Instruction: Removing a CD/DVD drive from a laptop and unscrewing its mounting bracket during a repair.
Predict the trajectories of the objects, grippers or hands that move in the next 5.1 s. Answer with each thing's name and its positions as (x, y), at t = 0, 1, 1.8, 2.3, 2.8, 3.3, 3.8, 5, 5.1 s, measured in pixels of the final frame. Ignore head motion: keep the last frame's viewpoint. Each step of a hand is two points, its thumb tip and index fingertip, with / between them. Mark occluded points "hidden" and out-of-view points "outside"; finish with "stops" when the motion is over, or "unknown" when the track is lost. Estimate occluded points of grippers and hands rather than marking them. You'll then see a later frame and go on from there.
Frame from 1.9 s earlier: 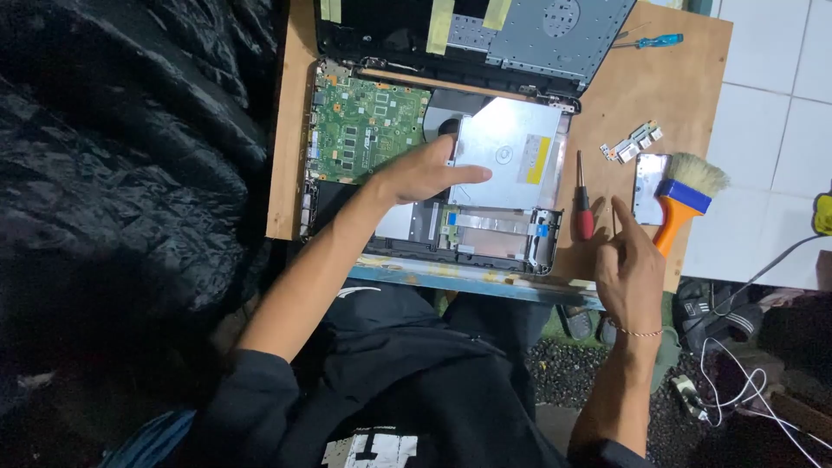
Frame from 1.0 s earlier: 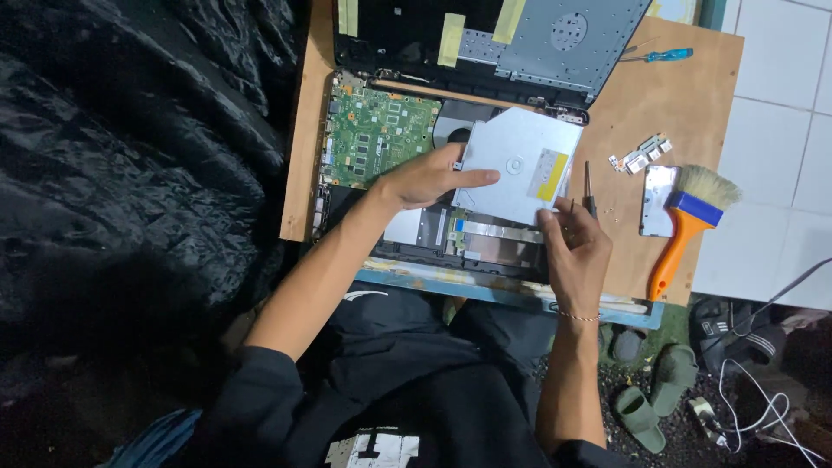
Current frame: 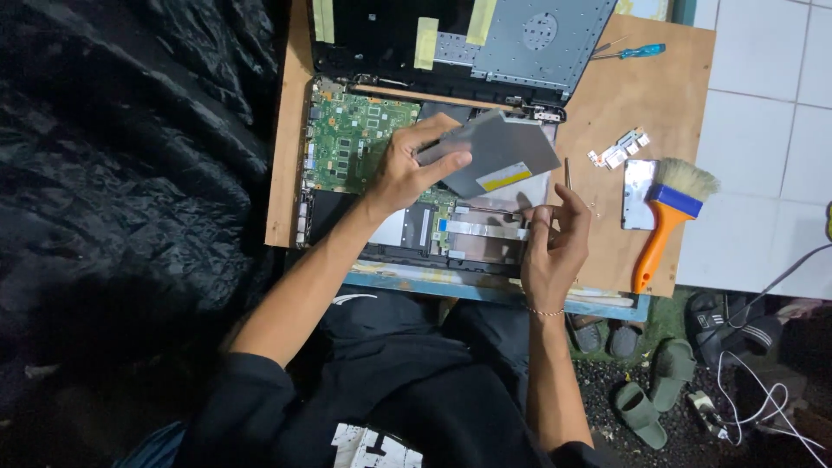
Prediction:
silver CD/DVD drive: (494, 155) (521, 200) (522, 204) (521, 206) (521, 204) (519, 202) stops
yellow-handled screwdriver: hidden (636, 226) (621, 228) (618, 227) (610, 208) (592, 201) (563, 197) (575, 193) (595, 197)
small metal mounting bracket: (468, 161) (504, 192) (524, 204) (524, 206) (528, 204) (524, 201) stops
left hand: (475, 157)/(477, 151) (505, 206)/(519, 192) (500, 213)/(518, 193) (499, 211)/(518, 195) (504, 213)/(519, 193) (503, 210)/(518, 192) stops
right hand: (550, 210)/(565, 187) (614, 233)/(638, 192) (620, 222)/(624, 224) (619, 224)/(629, 224) (588, 212)/(617, 193) (587, 217)/(594, 201) (589, 194)/(603, 202) (586, 201)/(595, 169) (584, 217)/(604, 175)

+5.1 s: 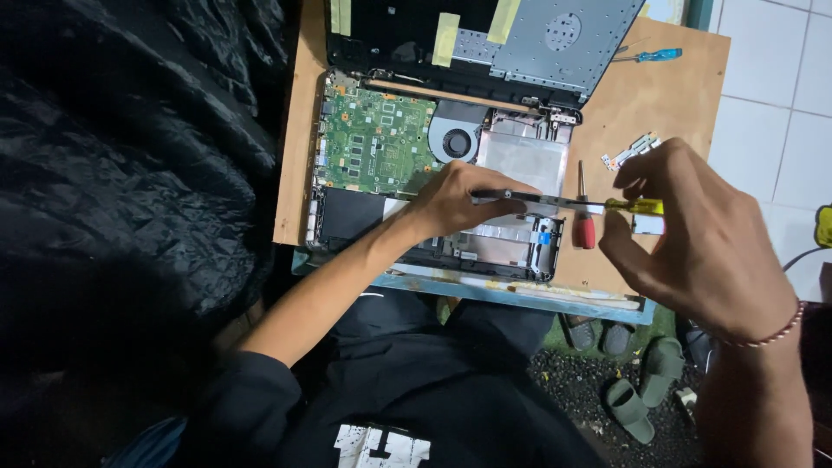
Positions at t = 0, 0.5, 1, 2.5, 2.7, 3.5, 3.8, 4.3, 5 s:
silver CD/DVD drive: (539, 202) (540, 202) (540, 202) (519, 129) (505, 114) (496, 109) (502, 117) (518, 135) (544, 196)
yellow-handled screwdriver: (621, 205) (635, 199) (558, 174) (659, 184) (639, 209) (522, 189) (519, 190) (628, 221) (673, 218)
small metal mounting bracket: (545, 200) (546, 199) (547, 199) (482, 87) hidden hidden hidden (469, 89) (558, 189)
left hand: (521, 210)/(535, 194) (523, 213)/(534, 191) (520, 215)/(533, 191) (485, 149)/(481, 159) (476, 116)/(470, 131) (458, 107)/(459, 113) (464, 115)/(460, 121) (482, 140)/(484, 146) (517, 201)/(533, 182)
right hand: (609, 225)/(631, 185) (604, 211)/(638, 179) (617, 198)/(625, 183) (636, 188)/(643, 188) (631, 198)/(620, 197) (499, 184)/(506, 173) (508, 188)/(515, 163) (622, 224)/(619, 214) (671, 224)/(695, 195)

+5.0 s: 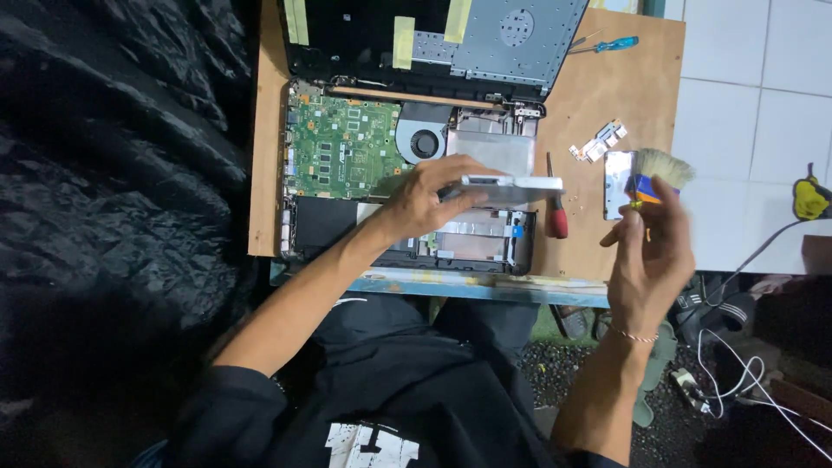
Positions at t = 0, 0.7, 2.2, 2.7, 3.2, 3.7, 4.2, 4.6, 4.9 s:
yellow-handled screwdriver: (636, 203) (601, 204) (538, 195) (534, 192) (539, 188) (556, 177) (570, 176) (565, 180) (563, 178)
small metal mounting bracket: (523, 182) (521, 199) (518, 198) stops
right hand: (634, 209)/(654, 179) (594, 193)/(585, 196) (558, 183)/(579, 191) (551, 185)/(575, 179) (561, 182)/(564, 146) (553, 188)/(570, 167) (550, 185)/(575, 157) (544, 188)/(575, 163) (565, 193)/(567, 168)

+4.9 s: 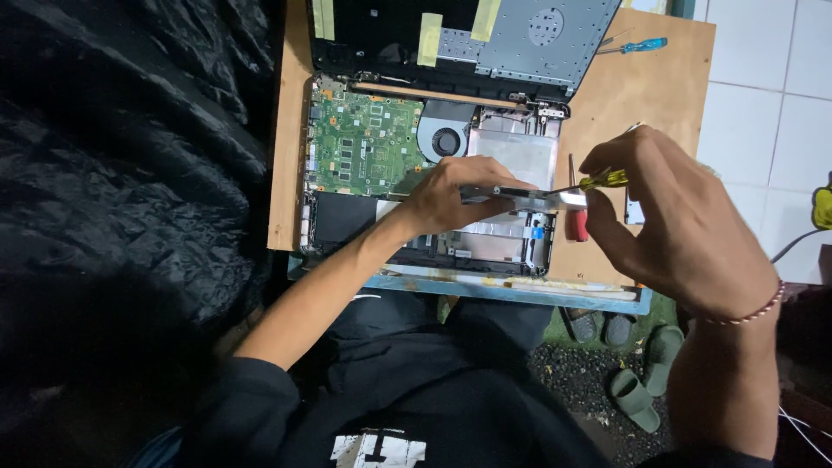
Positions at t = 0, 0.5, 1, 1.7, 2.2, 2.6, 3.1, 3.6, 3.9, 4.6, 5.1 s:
silver CD/DVD drive: (525, 199) (521, 191) (539, 199) (543, 170) stops
yellow-handled screwdriver: (593, 182) (603, 195) (621, 221) (619, 217) (633, 212) (649, 240) (614, 255) (599, 247) (597, 244) (622, 213) (622, 245)
small metal mounting bracket: (541, 195) (541, 189) (561, 207) (565, 182) (563, 178) (561, 172) (562, 176) (562, 176) (556, 178) (572, 181) (650, 169)
left hand: (514, 208)/(529, 189) (512, 208)/(525, 181) (519, 218)/(535, 189) (522, 182)/(536, 166) (525, 182)/(536, 161) (525, 184)/(534, 157) (525, 183)/(540, 163) (526, 182)/(541, 163) (524, 182)/(539, 163) (527, 183)/(542, 162) (523, 183)/(533, 160)
right hand: (594, 198)/(597, 172) (577, 206)/(595, 191) (606, 219)/(612, 209) (612, 214)/(617, 219) (632, 220)/(651, 228) (648, 242)/(657, 240) (611, 258)/(617, 235) (602, 262)/(599, 221) (603, 260)/(604, 221) (584, 188)/(614, 161) (646, 178)/(641, 171)

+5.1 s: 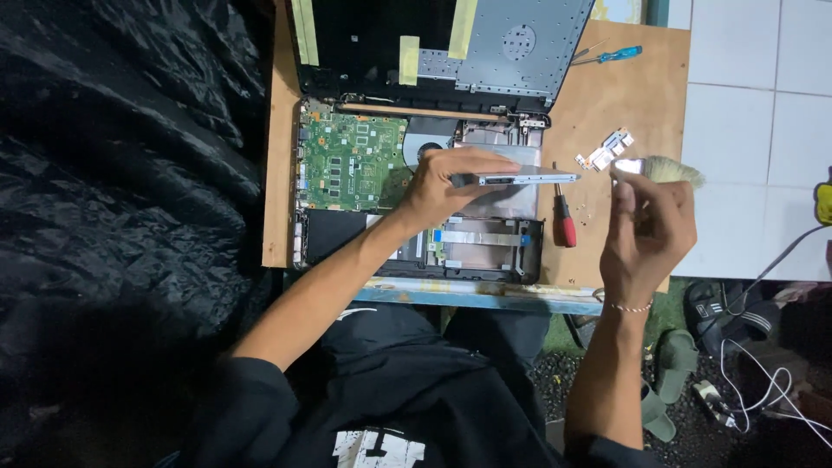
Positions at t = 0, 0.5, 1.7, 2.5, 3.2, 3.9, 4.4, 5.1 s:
silver CD/DVD drive: (524, 179) (521, 173) (520, 172) (518, 177) (511, 179) (510, 181) (504, 185) (517, 188)
yellow-handled screwdriver: (602, 249) (607, 272) (595, 253) stops
orange-handled paintbrush: (673, 177) (673, 177) (659, 207) (732, 242) (562, 216) (549, 206) (511, 208) (568, 218)
small metal mounting bracket: (615, 173) (597, 242) (578, 240) stops
right hand: (622, 182)/(618, 175) (598, 255)/(597, 252) (635, 257)/(656, 262) (826, 299)/(827, 272) (635, 230)/(651, 232) (571, 212)/(566, 195) (553, 226)/(545, 208) (596, 219)/(604, 205)

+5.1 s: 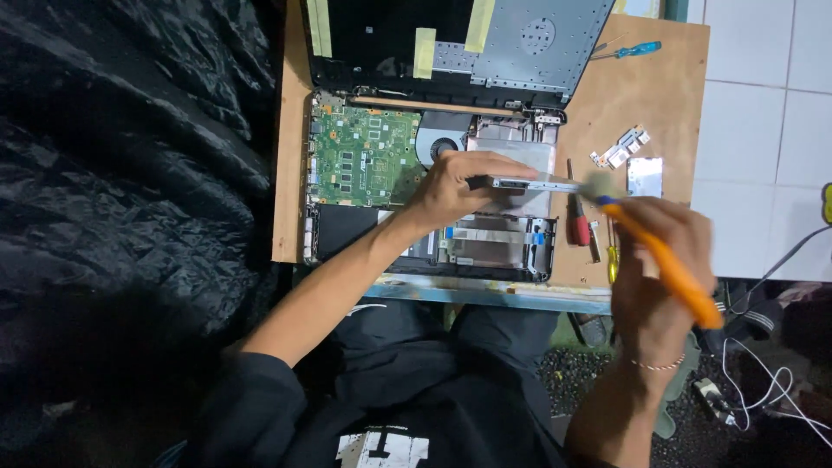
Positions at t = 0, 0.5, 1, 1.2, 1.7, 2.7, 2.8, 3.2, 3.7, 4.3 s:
silver CD/DVD drive: (533, 185) (534, 190) (533, 187) (517, 183) (530, 184) (536, 183) (514, 175) (526, 156) (520, 142) (521, 150)
orange-handled paintbrush: (630, 226) (563, 231) (546, 244) (610, 235) (517, 230) (521, 226) (569, 217) (606, 207) (545, 212) (602, 214)
left hand: (522, 201)/(531, 175) (518, 196)/(534, 180) (516, 195)/(535, 182) (514, 190)/(528, 178) (515, 199)/(523, 186) (518, 192)/(518, 175) (514, 178)/(520, 168) (501, 158)/(498, 168) (482, 145)/(488, 153) (489, 138)/(499, 137)
right hand: (616, 218)/(625, 204) (563, 221)/(555, 208) (528, 236)/(534, 205) (579, 224)/(602, 200) (504, 257)/(506, 210) (503, 227)/(494, 200) (568, 208)/(549, 192) (587, 196)/(605, 189) (530, 206)/(542, 194) (582, 208)/(606, 203)

